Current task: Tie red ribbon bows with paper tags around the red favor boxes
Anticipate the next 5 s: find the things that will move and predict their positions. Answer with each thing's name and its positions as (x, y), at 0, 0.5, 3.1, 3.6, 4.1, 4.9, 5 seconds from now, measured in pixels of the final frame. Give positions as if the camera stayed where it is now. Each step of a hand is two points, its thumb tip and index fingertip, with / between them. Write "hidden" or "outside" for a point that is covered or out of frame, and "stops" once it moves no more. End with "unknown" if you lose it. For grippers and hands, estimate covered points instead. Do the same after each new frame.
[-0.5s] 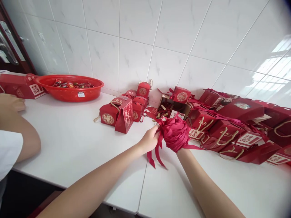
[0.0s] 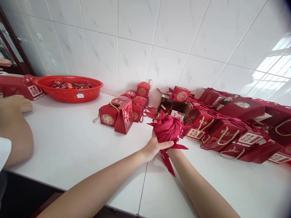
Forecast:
bundle of red ribbons: (168, 129) (161, 125) (161, 127) (158, 116) (156, 108) stops
left hand: (173, 142)/(168, 127) (170, 136)/(162, 123) (156, 125)/(156, 126) (150, 123)/(153, 126) (151, 125)/(151, 126) (148, 130)/(148, 126) (151, 133)/(154, 130)
right hand: (156, 132)/(164, 119) (158, 130)/(157, 121) (165, 124)/(166, 121) unknown

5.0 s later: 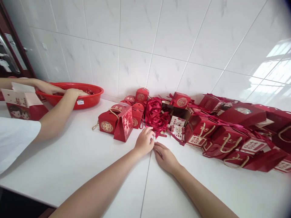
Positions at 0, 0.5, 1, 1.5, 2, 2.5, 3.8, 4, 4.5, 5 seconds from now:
single red ribbon: hidden (165, 134) (159, 171) (162, 172) (169, 168) hidden (167, 177) stops
red floral triangular favor box: (124, 124) (124, 124) (124, 124) (124, 123) (134, 132) (171, 160) (160, 156) (172, 146) (177, 147) (177, 147)
short dark red handle strap: hidden hidden hidden hidden (182, 139) hidden (175, 135) (176, 126) (181, 113) (195, 114)
left hand: (152, 140)/(155, 137) (154, 142)/(157, 143) (140, 207)/(145, 193) (127, 137)/(114, 127) (132, 134)/(128, 130) (166, 141)/(167, 132) (159, 132)/(150, 125) (173, 125)/(169, 118) (178, 131)/(177, 133) (207, 116)/(198, 122)
right hand: (157, 152)/(150, 149) (164, 150)/(160, 147) (162, 165)/(157, 151) (152, 183)/(150, 186) (168, 152)/(164, 157) (184, 145)/(178, 141) (184, 142)/(183, 140) (185, 131)/(184, 130) (199, 113)/(197, 110) (203, 117)/(205, 114)

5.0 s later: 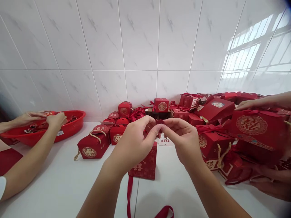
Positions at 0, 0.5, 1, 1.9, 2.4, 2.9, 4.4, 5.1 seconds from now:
red floral triangular favor box: (145, 162) (145, 162) (145, 162) (145, 162) (147, 149) (156, 149) (175, 137) (172, 136)
short dark red handle strap: (159, 123) (160, 130) (156, 136) (158, 132) (165, 141) (159, 122) (168, 121) (160, 118)
left hand: (162, 125)/(160, 131) (160, 131)/(161, 132) (157, 140)/(159, 139) (143, 149)/(145, 123) (146, 132)/(148, 122) (155, 132)/(156, 131) (175, 131)/(163, 130) (151, 124)/(153, 122)
right hand: (160, 126)/(163, 123) (164, 132)/(160, 124) (157, 141)/(153, 140) (158, 131)/(157, 131) (160, 133)/(160, 130) (166, 125)/(167, 122) (176, 120)/(188, 122) (181, 117)/(191, 118)

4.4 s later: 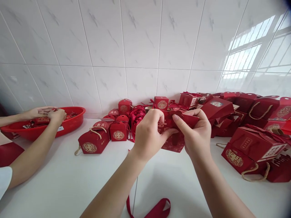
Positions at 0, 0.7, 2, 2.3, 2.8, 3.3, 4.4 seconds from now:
red floral triangular favor box: (174, 132) (171, 131) (169, 128) (172, 129) (176, 124) (168, 130) (199, 98)
short dark red handle strap: (167, 118) (159, 115) (153, 128) (158, 135) (162, 131) (153, 127) (225, 90)
left hand: (174, 128)/(163, 126) (152, 120)/(153, 118) (163, 124)/(168, 118) (161, 134)/(173, 129) (168, 135)/(177, 128) (156, 125)/(162, 131) (156, 120)/(154, 97)
right hand: (175, 116)/(187, 119) (181, 114)/(190, 115) (169, 134)/(181, 133) (170, 134)/(182, 134) (175, 133)/(190, 137) (166, 131)/(177, 129) (208, 105)/(207, 106)

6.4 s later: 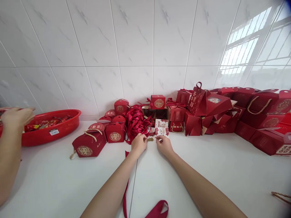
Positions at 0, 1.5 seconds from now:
single red ribbon: (125, 205) (128, 194)
short gold handle strap: (151, 139) (157, 145)
right hand: (157, 140)/(155, 139) outside

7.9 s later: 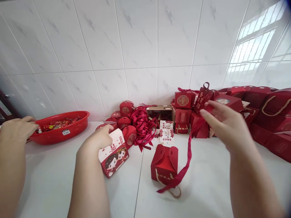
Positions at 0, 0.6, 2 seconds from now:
single red ribbon: (188, 159) (191, 183) (191, 183)
favor box with cartoon couple: hidden (140, 151) (136, 143)
flat white box with red print: (166, 132) (167, 131) (192, 147)
right hand: (200, 112)/(205, 102) (168, 137)/(174, 128) (197, 131)/(191, 131)

